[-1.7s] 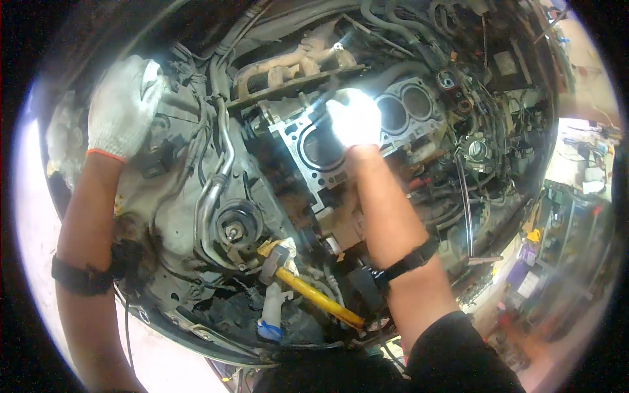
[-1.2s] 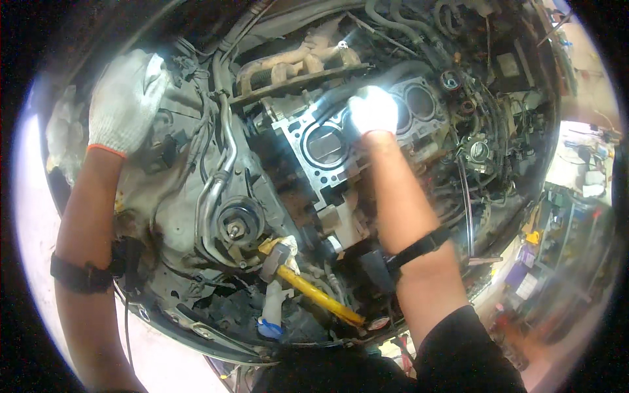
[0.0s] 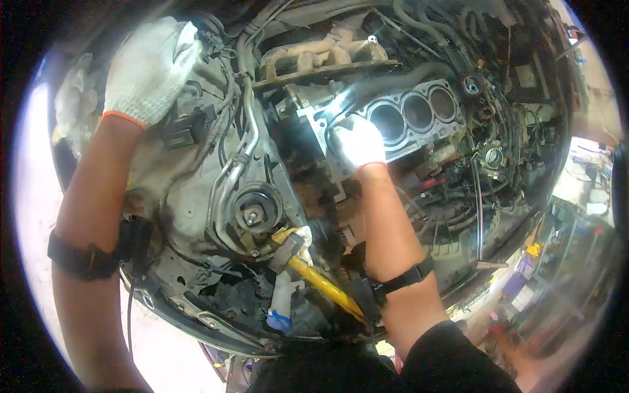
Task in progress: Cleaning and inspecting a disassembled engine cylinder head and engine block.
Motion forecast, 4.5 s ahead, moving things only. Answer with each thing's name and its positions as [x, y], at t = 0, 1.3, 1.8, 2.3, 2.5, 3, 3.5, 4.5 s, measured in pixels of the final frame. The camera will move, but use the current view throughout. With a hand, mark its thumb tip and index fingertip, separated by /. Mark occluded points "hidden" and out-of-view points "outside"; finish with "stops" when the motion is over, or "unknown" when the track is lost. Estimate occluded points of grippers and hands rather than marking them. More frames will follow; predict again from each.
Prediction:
small metal scraper blade: hidden [347, 110] [366, 101] [365, 110] [364, 102] [362, 94] stops
small white wiping cloth: [186, 37] [183, 37] [180, 39] [180, 41] [177, 41] [177, 41] [177, 41] [334, 93]
left hand: [186, 46]/[174, 36] [184, 45]/[171, 37] [184, 49]/[173, 39] [183, 49]/[173, 36] [179, 51]/[170, 38] [181, 51]/[172, 38] [182, 50]/[172, 36] [334, 98]/[323, 102]
right hand: [336, 127]/[337, 125] [347, 115]/[350, 110] [374, 108]/[377, 105] [372, 109]/[377, 106] [372, 105]/[375, 100] [368, 100]/[363, 99] [368, 98]/[362, 98] [371, 95]/[366, 94]

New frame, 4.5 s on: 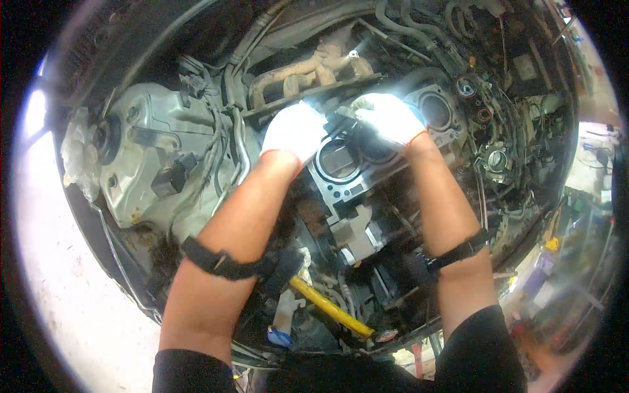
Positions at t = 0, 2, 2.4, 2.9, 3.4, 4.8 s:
left hand: [319, 123]/[310, 128] [348, 110]/[341, 118] [342, 114]/[337, 117] [324, 119]/[323, 113] [337, 133]/[327, 113] [342, 136]/[342, 130]

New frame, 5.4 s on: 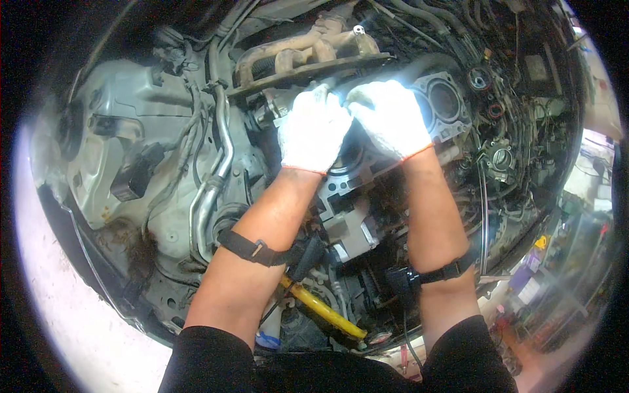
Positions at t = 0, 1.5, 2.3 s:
left hand: [343, 114]/[332, 107] [340, 114]/[332, 105] [336, 109]/[327, 96]

